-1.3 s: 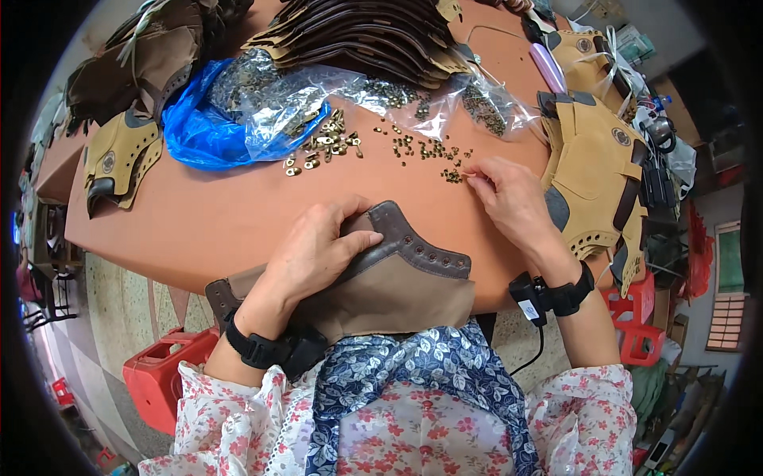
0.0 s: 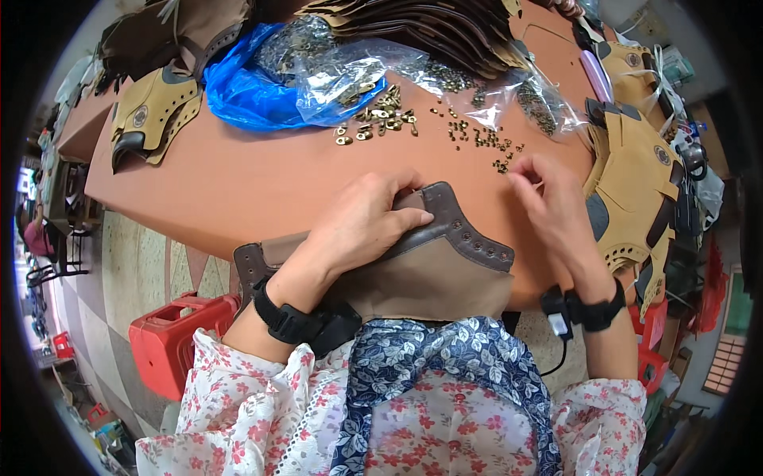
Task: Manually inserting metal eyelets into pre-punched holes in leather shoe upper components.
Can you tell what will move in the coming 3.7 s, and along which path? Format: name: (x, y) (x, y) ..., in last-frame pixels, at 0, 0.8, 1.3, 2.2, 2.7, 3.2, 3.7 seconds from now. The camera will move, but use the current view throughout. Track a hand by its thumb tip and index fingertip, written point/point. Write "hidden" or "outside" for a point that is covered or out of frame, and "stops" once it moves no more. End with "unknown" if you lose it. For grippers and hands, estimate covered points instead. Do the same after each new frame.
small metal eyelet: (508, 174) (444, 199) (442, 197) (435, 200) (440, 200) stops
small metal eyelet: hidden hidden hidden (511, 167) (490, 208) (447, 216) (448, 215)
right hand: (514, 177)/(519, 178) (451, 202)/(460, 196) (445, 198)/(447, 200) (519, 169)/(519, 166) (498, 213)/(501, 211) (455, 219)/(464, 216) (454, 221)/(463, 217)

